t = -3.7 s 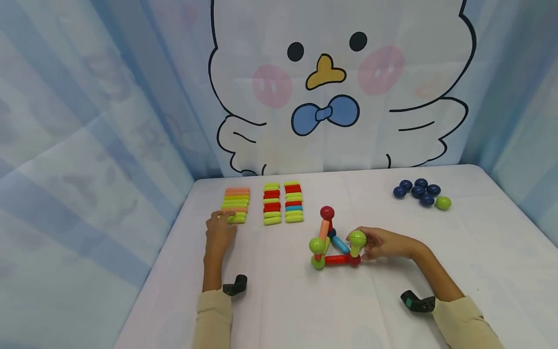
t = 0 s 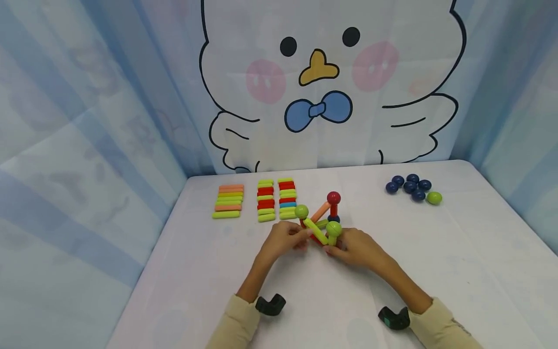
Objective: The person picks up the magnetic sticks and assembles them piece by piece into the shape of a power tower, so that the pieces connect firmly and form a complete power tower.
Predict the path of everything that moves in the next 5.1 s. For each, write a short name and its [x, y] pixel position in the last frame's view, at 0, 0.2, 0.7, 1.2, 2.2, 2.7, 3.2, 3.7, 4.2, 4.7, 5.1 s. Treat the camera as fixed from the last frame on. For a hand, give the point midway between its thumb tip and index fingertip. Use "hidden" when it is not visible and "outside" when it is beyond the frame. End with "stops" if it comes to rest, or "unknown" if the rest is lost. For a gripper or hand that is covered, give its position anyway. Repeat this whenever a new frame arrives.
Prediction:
long lime green stick: [316, 231] [316, 232] [317, 231] [317, 231] [307, 225] [309, 216] [311, 215] [310, 216] [310, 215] [313, 213] [313, 211]
long lime green stick: [227, 214] [227, 214] [227, 214] [227, 214] [230, 220] [227, 213] [262, 209] [311, 245] [313, 237] [314, 233] [314, 232]
left hand: [311, 232] [298, 217] [306, 214] [286, 212] [229, 222] [228, 219] [269, 211] [312, 249] [315, 240] [316, 235] [312, 232]
right hand: [333, 250] [333, 250] [334, 251] [334, 252] [337, 228] [336, 235] [336, 234] [330, 243] [332, 249] stops

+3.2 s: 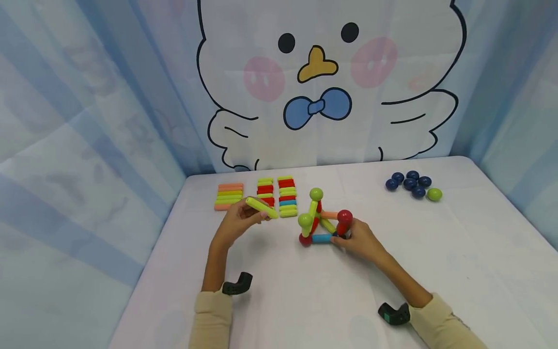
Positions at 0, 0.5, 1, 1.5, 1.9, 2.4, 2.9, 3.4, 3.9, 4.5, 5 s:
long lime green stick: [262, 207] [311, 243] [312, 235] [314, 231] [314, 231] [314, 231] [318, 231] [321, 231] [320, 231] [319, 235] [319, 239]
short lime green stick: [266, 216] [266, 216] [266, 216] [266, 216] [266, 216] [267, 217] [267, 218] [267, 219] [278, 212] [298, 201] [307, 211]
left hand: [269, 210] [312, 247] [315, 238] [316, 233] [312, 230] [294, 219] [283, 220] [268, 220] [281, 212] [300, 204] [307, 212]
right hand: [336, 232] [330, 241] [332, 247] [332, 247] [332, 246] [332, 246] [334, 240] [333, 237] [334, 238] [332, 240] [331, 245]

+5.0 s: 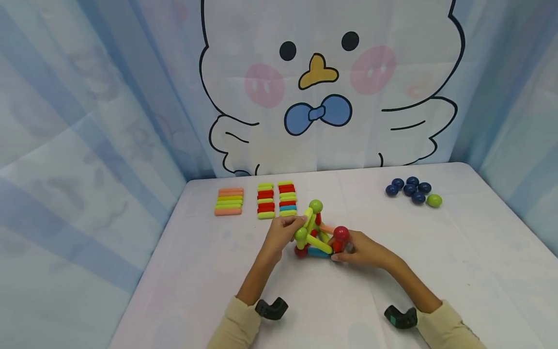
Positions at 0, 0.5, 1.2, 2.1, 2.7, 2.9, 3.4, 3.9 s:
short lime green stick: [266, 215] [266, 215] [267, 217] [309, 223] [316, 235] [318, 236] [321, 235] [330, 231]
left hand: [307, 217] [300, 215] [269, 219] [308, 224] [312, 233] [316, 235] [315, 229] [285, 219]
right hand: [332, 250] [333, 250] [342, 235] [341, 234] [340, 234] [340, 234] [335, 237] [342, 223]

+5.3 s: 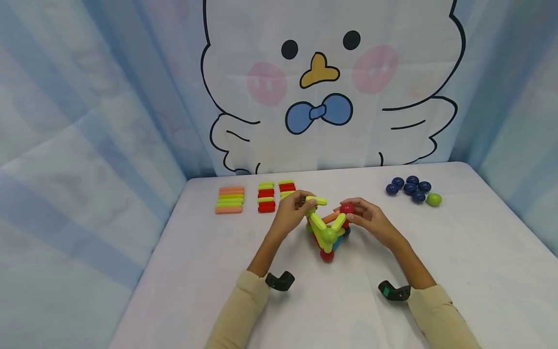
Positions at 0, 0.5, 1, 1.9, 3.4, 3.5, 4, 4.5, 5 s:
short lime green stick: [316, 201] [325, 205] [327, 208] [328, 213] [327, 213] [327, 214] [328, 215] [328, 215] [338, 209]
short lime green stick: hidden hidden hidden hidden [307, 201] [310, 203] [311, 204] [311, 203] [323, 193]
left hand: [317, 198] [322, 204] [321, 207] [313, 201] [311, 203] [313, 205] [313, 206] [293, 202] [294, 215]
right hand: [346, 209] [346, 209] [347, 209] [344, 213] [344, 231] [344, 231] [344, 232] [343, 233] [348, 231]

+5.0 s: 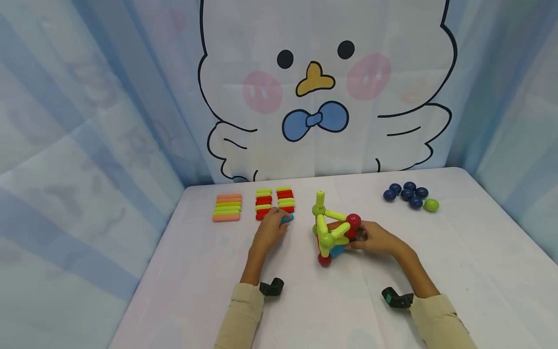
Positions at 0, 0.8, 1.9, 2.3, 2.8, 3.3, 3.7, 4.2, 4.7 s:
magnetic stick-and-ball tower: [333, 234] [335, 226] [335, 227] [336, 226] [337, 215] stops
long lime green stick: [340, 240] [338, 237] [338, 237] [339, 237] [334, 224] [326, 223] [327, 224] hidden hidden
short lime green stick: [323, 225] [326, 214] [326, 212] [327, 213] [330, 200] stops
short lime green stick: [341, 231] [338, 227] [338, 226] [339, 227] [335, 214] [327, 213] [327, 213] hidden hidden
short lime green stick: [336, 215] [342, 213] [341, 211] [342, 213] [346, 204] [342, 206] [342, 206] [342, 207] hidden
short lime green stick: [320, 199] [332, 191] [330, 190] [331, 191] [343, 181] stops
short blue stick: [287, 219] [306, 207] [322, 218] [322, 219] [319, 199] [312, 195] stops
short red stick: [289, 209] [289, 209] [289, 209] [289, 209] [287, 213] [291, 220] [304, 227] [335, 212] [343, 211]
left hand: [291, 222] [310, 209] [299, 207] [288, 217] [291, 218] [294, 228] [306, 227] [339, 212] [345, 212]

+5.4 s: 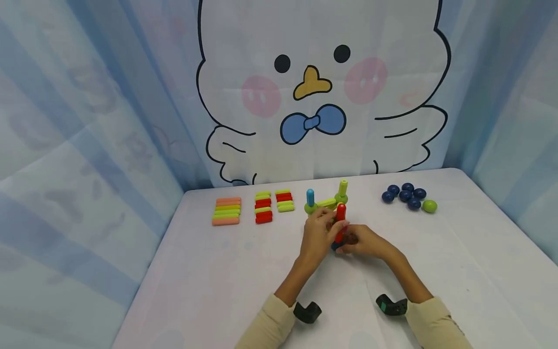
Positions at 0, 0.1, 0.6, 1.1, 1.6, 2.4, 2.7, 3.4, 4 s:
magnetic stick-and-ball tower: [332, 217] [332, 217] [330, 222] [322, 224] [320, 225] [319, 224] [319, 223] [320, 224] [326, 229]
short lime green stick: [326, 203] [326, 204] [326, 206] [326, 210] [325, 211] stops
short lime green stick: hidden hidden [336, 216] [323, 223] [320, 224] [320, 224] [320, 223] [321, 224] [329, 228]
short lime green stick: [343, 187] [342, 188] [345, 195] [341, 210] [338, 211] [338, 211] [339, 211] [339, 211] [344, 210]
short red stick: [341, 211] [341, 211] [327, 217] [306, 215] [303, 214] [303, 214] [303, 213] [303, 214] [315, 225]
dark blue ball: [414, 205] [414, 205] [414, 205] [412, 202] [391, 204] [315, 177] [314, 178] [315, 179] [311, 185]
left hand: [344, 217] [343, 219] [333, 224] [312, 223] [308, 221] [309, 224] [309, 223] [309, 220] [308, 217]
right hand: [338, 243] [337, 243] [353, 232] [409, 201] [387, 204] [317, 179] [316, 179] [325, 174] [415, 187]

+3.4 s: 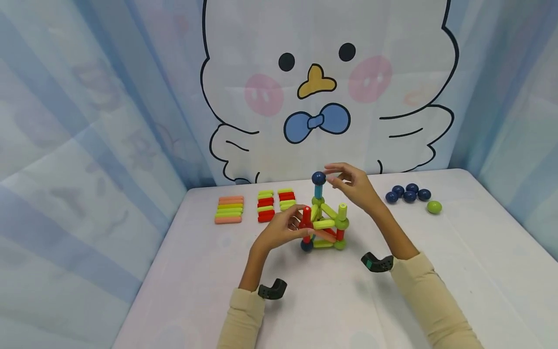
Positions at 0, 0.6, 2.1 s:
magnetic stick-and-ball tower: [323, 224] [329, 229] [330, 237]
short lime green stick: [329, 210] [330, 214] [330, 222]
short lime green stick: [315, 213] [313, 221] [322, 235]
short lime green stick: [323, 224] [332, 228] [343, 232]
short blue stick: [318, 191] [314, 198] [313, 212]
short red stick: [306, 213] [318, 225] [337, 237]
dark blue ball: [318, 178] [314, 185] [312, 197]
lime green ball: [434, 207] hidden [414, 193]
right hand: [329, 174] [420, 187] [412, 190]

